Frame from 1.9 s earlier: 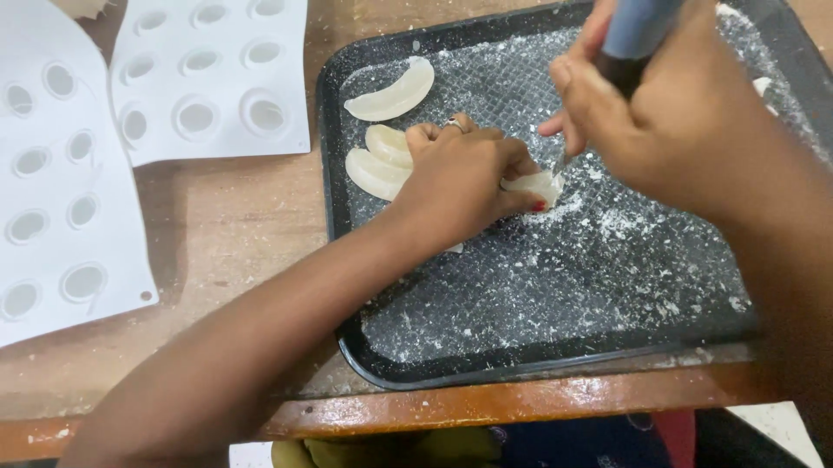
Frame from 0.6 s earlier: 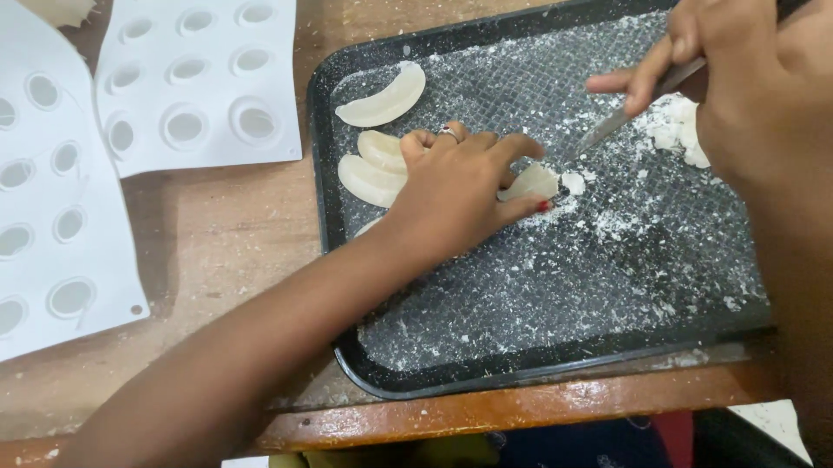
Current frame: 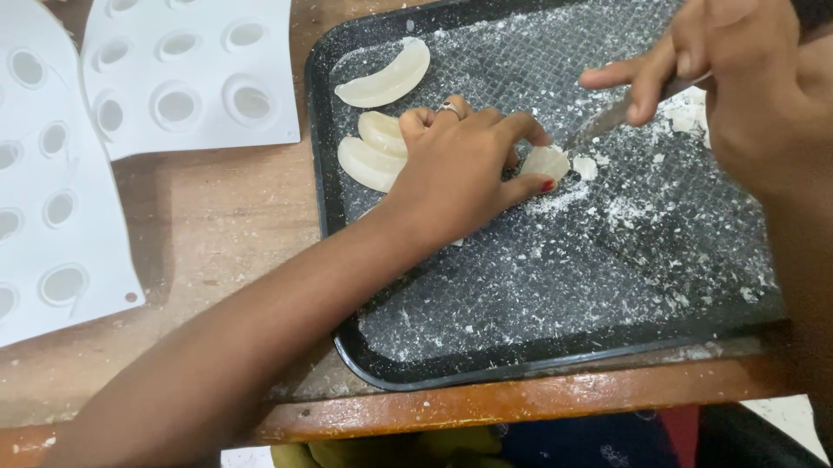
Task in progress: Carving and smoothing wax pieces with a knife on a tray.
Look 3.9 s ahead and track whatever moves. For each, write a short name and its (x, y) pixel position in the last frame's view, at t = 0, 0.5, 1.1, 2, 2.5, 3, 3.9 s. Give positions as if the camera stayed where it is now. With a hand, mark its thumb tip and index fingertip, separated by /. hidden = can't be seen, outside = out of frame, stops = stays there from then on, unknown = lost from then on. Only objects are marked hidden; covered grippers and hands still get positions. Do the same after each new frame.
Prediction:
knife with blue and black handle: (679, 83) (693, 59) (634, 51) (709, 53) (691, 67) (676, 75) (671, 67)
left hand: (546, 191)/(539, 144) (546, 192)/(537, 143) (546, 196)/(539, 144) (547, 191)/(515, 142) (534, 201)/(530, 143) (533, 194)/(531, 144) (528, 193)/(522, 147)
right hand: (759, 135)/(693, 88) (714, 59)/(680, 58) (575, 43)/(596, 23) outside (752, 76)/(680, 78) (703, 45)/(673, 60) (710, 43)/(653, 87)

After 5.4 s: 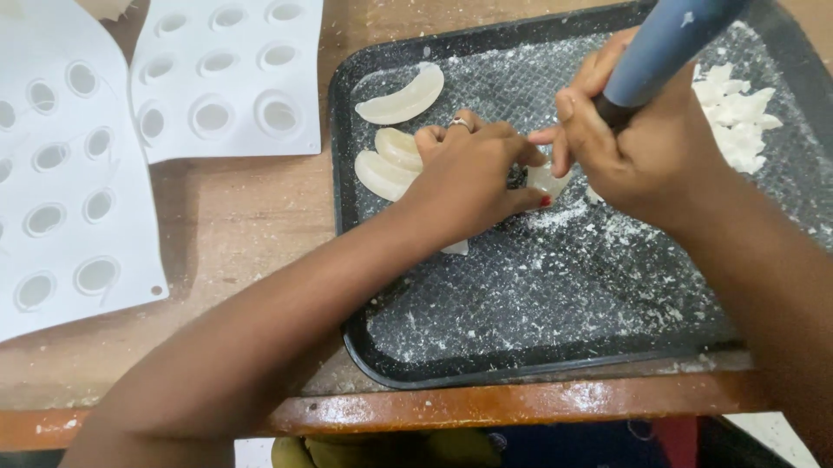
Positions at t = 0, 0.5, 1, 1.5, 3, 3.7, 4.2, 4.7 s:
knife with blue and black handle: (617, 109) (701, 89) (746, 90) (737, 101) (665, 98) (656, 82) (656, 105) (668, 103)
left hand: (546, 211)/(537, 166) (553, 208)/(528, 159) (538, 196)/(544, 165) (538, 197)/(535, 178) (542, 195)/(531, 181) stops
right hand: (565, 97)/(587, 81) (693, 46)/(687, 76) (754, 59)/(740, 94) (809, 67)/(795, 57) (617, 82)/(633, 84) (633, 59)/(669, 37) (698, 47)/(706, 24) (629, 82)/(642, 79)

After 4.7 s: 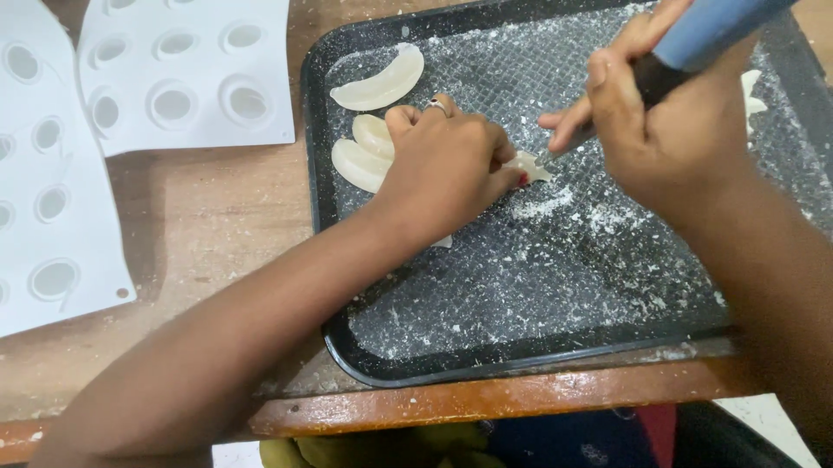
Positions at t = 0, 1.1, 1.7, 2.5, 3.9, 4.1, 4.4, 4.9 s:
knife with blue and black handle: (648, 81) (658, 86) (600, 106) (703, 72) hidden hidden hidden (686, 143)
translucent wax piece with chipped end: (528, 169) (539, 176) (538, 168) (531, 174) (540, 174) (545, 174) (551, 182) (562, 206)
left hand: (524, 183)/(505, 169) (522, 189)/(517, 167) (531, 182)/(511, 168) (528, 192)/(538, 158) (540, 199)/(543, 152) (544, 202)/(546, 159) (543, 204)/(550, 158) (552, 226)/(557, 179)
right hand: (608, 58)/(622, 55) (659, 10)/(641, 59) (550, 138)/(579, 101) outside/(691, 52) unknown

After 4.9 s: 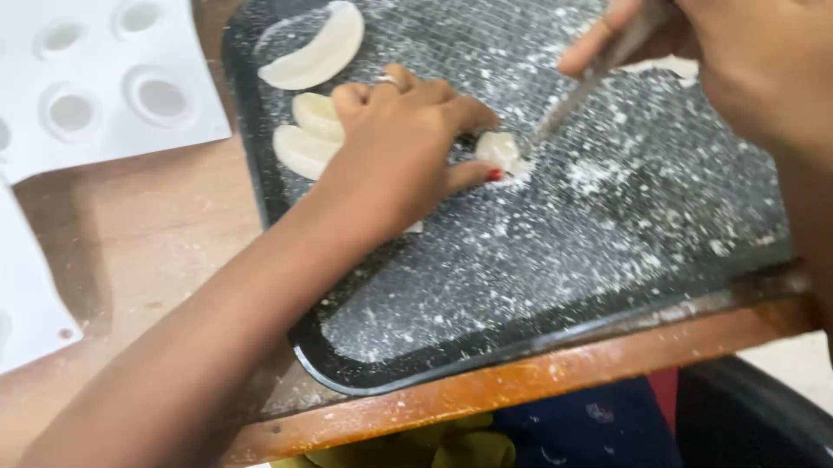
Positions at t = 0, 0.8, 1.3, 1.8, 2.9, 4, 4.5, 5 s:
knife with blue and black handle: (618, 52) (594, 42) (505, 59) (421, 28) outside outside outside (508, 23)
translucent wax piece with chipped end: (498, 152) (471, 150) (462, 148) (459, 145) (450, 135) (460, 136) (460, 129) (454, 131)
left hand: (492, 178)/(487, 122) (471, 175)/(460, 127) (465, 169)/(449, 131) (463, 167)/(443, 132) (454, 160)/(461, 113) (457, 157)/(455, 120) (457, 151)/(445, 113) (456, 158)/(444, 114)
right hand: outside/(606, 29) outside/(596, 16) outside/(496, 23) (372, 45)/(414, 10) outside outside outside outside

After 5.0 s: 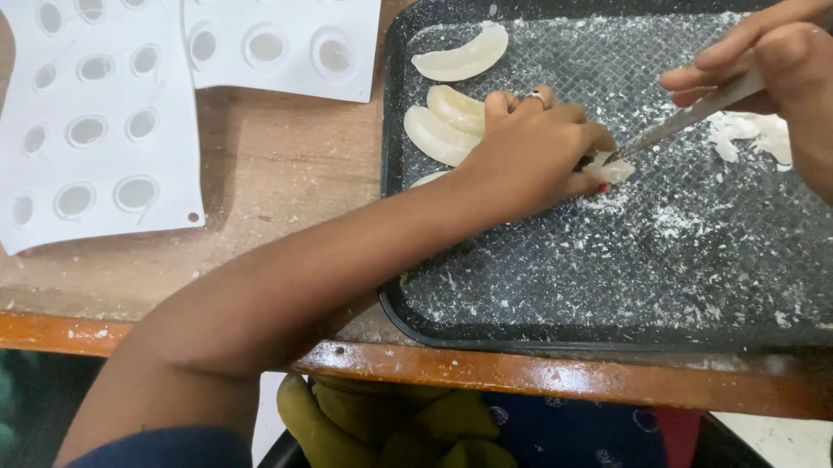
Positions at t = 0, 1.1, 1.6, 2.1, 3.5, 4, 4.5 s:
knife with blue and black handle: (729, 94) (748, 29) (680, 30) (683, 32) outside outside outside
right hand: (776, 36)/(710, 59) (687, 31)/outside (641, 37)/outside (637, 41)/outside (779, 28)/(797, 25) outside outside

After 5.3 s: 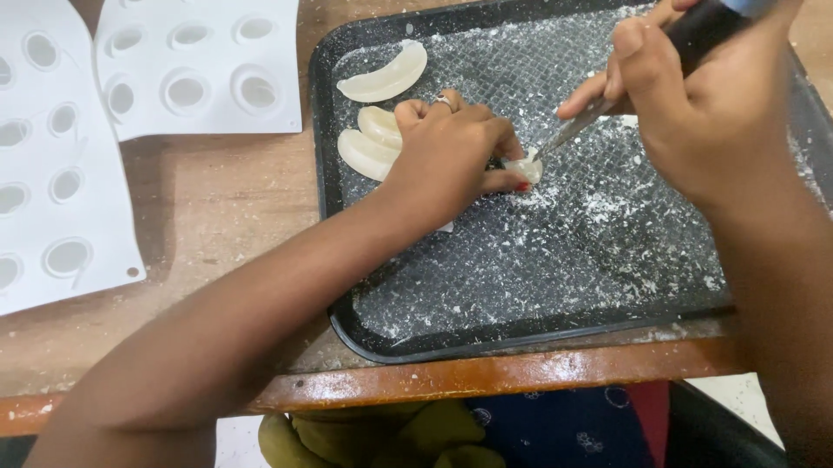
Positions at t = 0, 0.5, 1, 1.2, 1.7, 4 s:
knife with blue and black handle: (644, 78) (605, 67) (630, 54) (718, 17) (732, 37) hidden
translucent wax piece with chipped end: (523, 170) (519, 172) (519, 175) (522, 170) (552, 168) hidden
left hand: (524, 193)/(511, 158) (520, 191)/(507, 161) (521, 196)/(505, 163) (528, 192)/(513, 162) (527, 192)/(525, 145) (497, 171)/(493, 141)
right hand: (634, 36)/(656, 32) (562, 67)/(598, 24) (578, 50)/(611, 19) outside outside unknown

